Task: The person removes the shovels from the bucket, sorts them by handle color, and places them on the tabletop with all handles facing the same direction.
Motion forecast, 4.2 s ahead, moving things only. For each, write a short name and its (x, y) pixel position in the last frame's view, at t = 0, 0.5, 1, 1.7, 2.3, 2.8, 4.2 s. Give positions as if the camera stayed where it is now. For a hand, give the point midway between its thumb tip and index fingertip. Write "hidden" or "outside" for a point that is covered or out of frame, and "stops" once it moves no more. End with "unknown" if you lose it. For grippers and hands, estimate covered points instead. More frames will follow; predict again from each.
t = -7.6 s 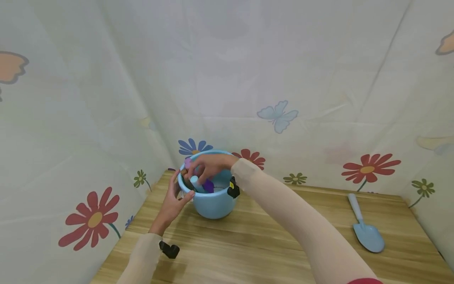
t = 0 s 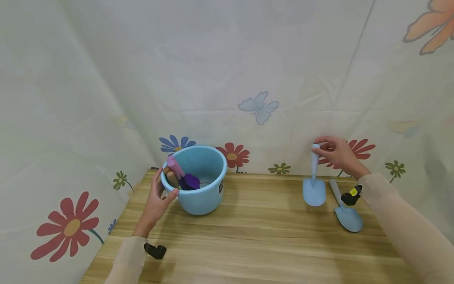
light blue toy shovel: (314, 179) (317, 188) (320, 196) (321, 200) (322, 204) stops
right hand: (306, 147) (308, 157) (310, 163) (310, 169) (310, 175) (309, 177) (309, 179)

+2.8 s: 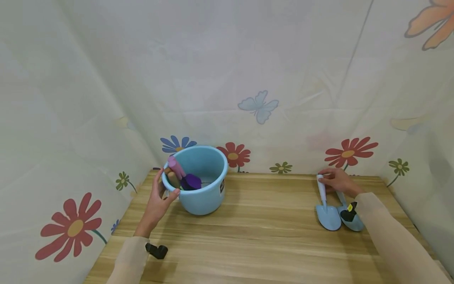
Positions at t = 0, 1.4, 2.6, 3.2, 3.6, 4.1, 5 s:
right hand: (311, 177) (311, 178) (312, 175) (309, 171) (306, 169) (300, 167) (291, 162)

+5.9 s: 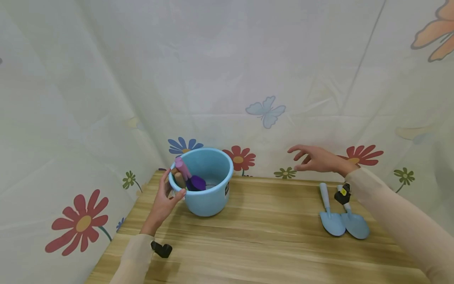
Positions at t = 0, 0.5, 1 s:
right hand: (284, 160) (275, 157) (262, 153)

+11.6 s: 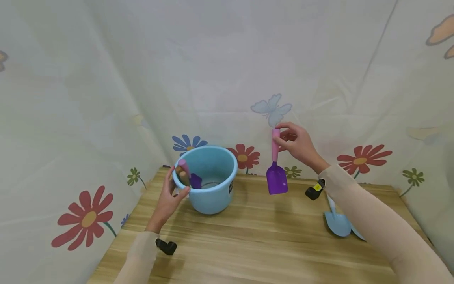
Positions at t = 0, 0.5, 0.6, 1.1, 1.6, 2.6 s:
purple toy shovel with pink handle: (275, 165) (290, 176) (293, 178) (302, 189) (305, 196) (306, 200)
right hand: (269, 134) (285, 147) (288, 149) (297, 160) (299, 167) (299, 171)

